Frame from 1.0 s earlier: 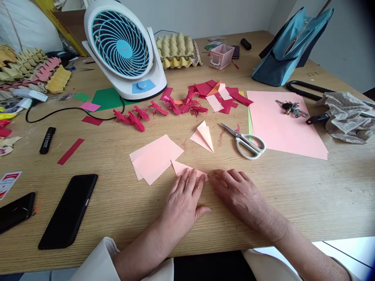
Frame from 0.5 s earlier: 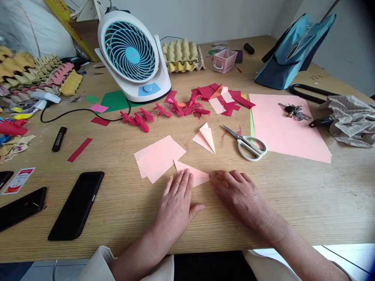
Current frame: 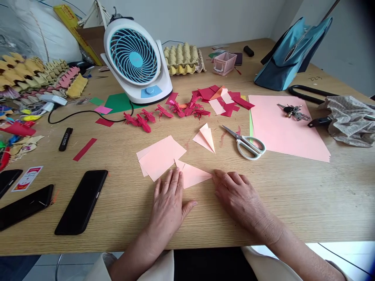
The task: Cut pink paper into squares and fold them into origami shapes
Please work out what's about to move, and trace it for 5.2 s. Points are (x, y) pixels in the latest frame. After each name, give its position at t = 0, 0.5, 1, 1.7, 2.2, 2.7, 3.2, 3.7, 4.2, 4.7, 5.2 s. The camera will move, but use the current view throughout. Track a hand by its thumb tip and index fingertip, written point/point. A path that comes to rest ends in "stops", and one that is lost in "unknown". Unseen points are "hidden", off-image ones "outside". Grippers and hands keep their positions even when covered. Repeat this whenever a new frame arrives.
pink folded origami paper: (192, 174) (196, 176) (194, 181) (209, 158) (204, 169) (201, 169) (206, 154) (207, 155) (207, 156) (219, 162) (211, 161)
left hand: (193, 199)/(183, 173) (188, 176)/(190, 166) (192, 178)/(189, 174) (214, 153)/(211, 151) (201, 146)/(194, 155) (190, 143)/(190, 155) (205, 151)/(200, 159) (206, 153)/(201, 159) (206, 153)/(204, 157) (207, 151)/(209, 161) (210, 158)/(207, 159)
right hand: (220, 189)/(212, 178) (222, 184)/(218, 174) (226, 182)/(219, 179) (208, 163)/(211, 162) (205, 171)/(212, 171) (203, 175)/(209, 174) (207, 161)/(214, 164) (209, 161)/(214, 162) (210, 159)/(214, 160) (217, 156)/(220, 154) (214, 162)/(213, 162)

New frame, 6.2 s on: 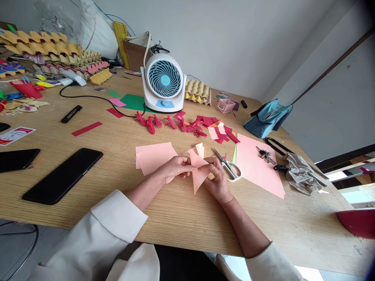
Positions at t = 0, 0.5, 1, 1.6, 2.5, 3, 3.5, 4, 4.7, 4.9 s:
right hand: (200, 173)/(199, 170) (201, 174)/(196, 173) (200, 174)/(198, 173) (200, 169)/(202, 170) (198, 170)/(202, 173) (199, 169)/(204, 164) (202, 167)/(201, 168) (203, 166)/(206, 168) (208, 164)/(209, 165) (208, 164)/(209, 165)

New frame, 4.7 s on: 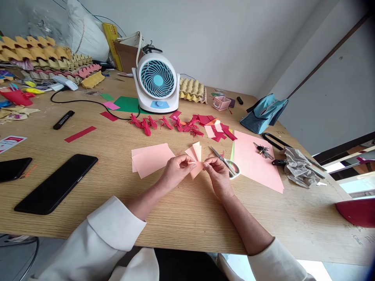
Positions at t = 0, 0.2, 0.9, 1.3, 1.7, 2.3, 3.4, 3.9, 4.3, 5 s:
pink folded origami paper: (196, 169) (197, 168) (196, 169) (196, 169) (197, 169) (196, 169) (194, 172) (198, 176) (198, 171) (195, 170)
left hand: (196, 164)/(194, 165) (196, 165)/(195, 166) (197, 165)/(196, 165) (197, 165)/(196, 165) (197, 165)/(194, 166) (195, 164)/(194, 165) (193, 162)/(198, 165) (198, 167)/(197, 168) (198, 172)/(198, 166) (194, 166)/(196, 165)

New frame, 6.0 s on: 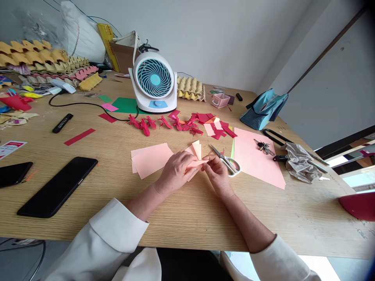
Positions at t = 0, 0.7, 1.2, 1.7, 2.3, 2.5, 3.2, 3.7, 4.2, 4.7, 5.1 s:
pink folded origami paper: (195, 166) (193, 171) (194, 167) (196, 166) (198, 178) (199, 180) (198, 181) (199, 182) (197, 179) stops
left hand: (198, 167)/(198, 162) (197, 168)/(193, 169) (197, 167)/(194, 169) (196, 166)/(191, 169) (196, 175)/(193, 179) stops
right hand: (203, 163)/(204, 161) (199, 167)/(199, 165) (199, 167)/(200, 166) (202, 165)/(200, 168) (200, 178)/(203, 183) (201, 179)/(205, 184) (203, 181)/(206, 185) (202, 181)/(206, 186) (204, 183)/(202, 184) (201, 180)/(202, 183) (198, 180)/(199, 182)

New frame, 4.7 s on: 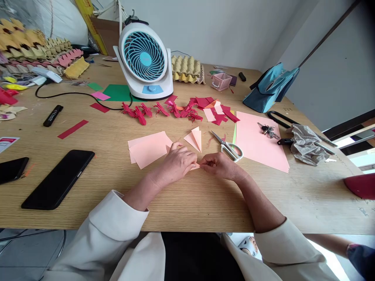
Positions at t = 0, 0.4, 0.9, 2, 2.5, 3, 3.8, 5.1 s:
pink folded origami paper: (196, 166) (194, 167) (194, 167) (188, 171) stops
right hand: (202, 167)/(203, 171) (198, 167)/(200, 169) (200, 166)/(200, 169) (199, 161)/(202, 165) (197, 161)/(199, 163) (197, 160)/(200, 164) stops

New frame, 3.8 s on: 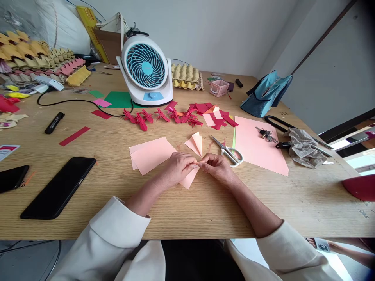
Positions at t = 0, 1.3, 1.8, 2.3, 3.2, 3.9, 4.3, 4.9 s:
left hand: (198, 164)/(194, 170) (196, 165)/(193, 169) (198, 165)/(192, 170) (190, 168)/(186, 170) (178, 170)/(180, 165) (183, 196)/(194, 183) (194, 203)/(199, 180) (191, 209)/(189, 181)
right hand: (199, 164)/(204, 168) (197, 164)/(201, 168) (198, 163)/(201, 167) (199, 161)/(203, 166) (207, 167)/(208, 170) (203, 173)/(198, 178) (206, 176)/(195, 179) (213, 177)/(207, 177)

